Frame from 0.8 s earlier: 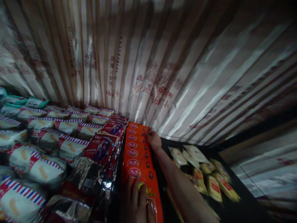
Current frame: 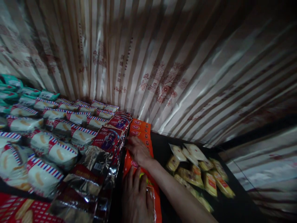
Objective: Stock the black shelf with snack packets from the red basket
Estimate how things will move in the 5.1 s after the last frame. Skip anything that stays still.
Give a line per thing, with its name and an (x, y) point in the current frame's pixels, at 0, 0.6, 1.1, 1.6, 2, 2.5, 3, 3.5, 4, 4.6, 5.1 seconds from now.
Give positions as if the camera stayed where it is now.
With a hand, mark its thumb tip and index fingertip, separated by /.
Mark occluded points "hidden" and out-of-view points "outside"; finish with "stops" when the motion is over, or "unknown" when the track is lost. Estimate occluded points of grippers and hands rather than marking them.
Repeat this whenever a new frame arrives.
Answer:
left hand: (147, 187)/(147, 176) (147, 188)/(147, 177) (147, 188)/(147, 176) (147, 190)/(146, 177) (147, 191)/(146, 177) (146, 190)/(146, 177) (146, 192)/(146, 178) (143, 195)/(143, 180) stops
right hand: (129, 148)/(123, 147) (130, 151)/(123, 147) (155, 142)/(154, 138) (168, 161)/(163, 153) (161, 154)/(159, 148) (161, 150)/(159, 144) (168, 174)/(166, 161) (160, 180)/(161, 166) (157, 181)/(158, 167) (153, 169)/(153, 158) (161, 149)/(157, 144)

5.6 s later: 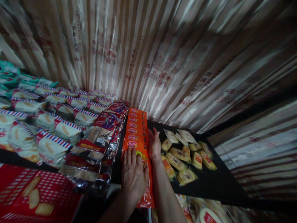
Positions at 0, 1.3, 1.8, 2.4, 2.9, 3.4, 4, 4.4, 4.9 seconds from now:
left hand: (144, 166)/(141, 156) (141, 164)/(138, 155) (138, 163)/(136, 154) (137, 162)/(136, 153) (138, 162)/(136, 153) (137, 162)/(136, 153) (139, 163)/(137, 150) stops

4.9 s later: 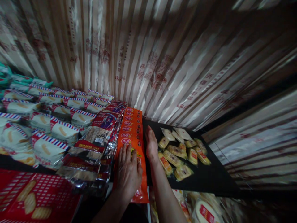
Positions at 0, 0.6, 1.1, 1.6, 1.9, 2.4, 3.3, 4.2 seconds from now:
round white cake packet with red label: (168, 134) (168, 134) (168, 134) (168, 134) (168, 134) (168, 134) (168, 134) (169, 128)
left hand: (138, 161)/(136, 150) (137, 165)/(136, 153) (137, 163)/(137, 153) (137, 164)/(137, 152) (138, 165)/(139, 155) (142, 189)/(149, 179) (157, 204)/(169, 201) (150, 197)/(164, 195)
right hand: (149, 131)/(147, 126) (156, 145)/(151, 137) (154, 144)/(150, 136) (149, 145)/(150, 136) (160, 158)/(161, 149) (161, 168)/(163, 159) (174, 161)/(170, 152) (172, 127)/(170, 127)

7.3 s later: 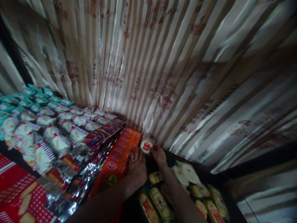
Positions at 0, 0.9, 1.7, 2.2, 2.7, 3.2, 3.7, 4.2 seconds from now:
left hand: (145, 167)/(145, 156) (123, 169)/(123, 157) (128, 158)/(127, 149) (128, 156)/(127, 147) (127, 156)/(127, 148) (127, 156)/(126, 148) (129, 158)/(129, 150) outside
right hand: (151, 147)/(152, 146) (134, 159)/(135, 148) (134, 160)/(134, 151) (135, 160)/(134, 150) (135, 161)/(131, 150) (135, 162)/(132, 153) (139, 175)/(134, 166) outside

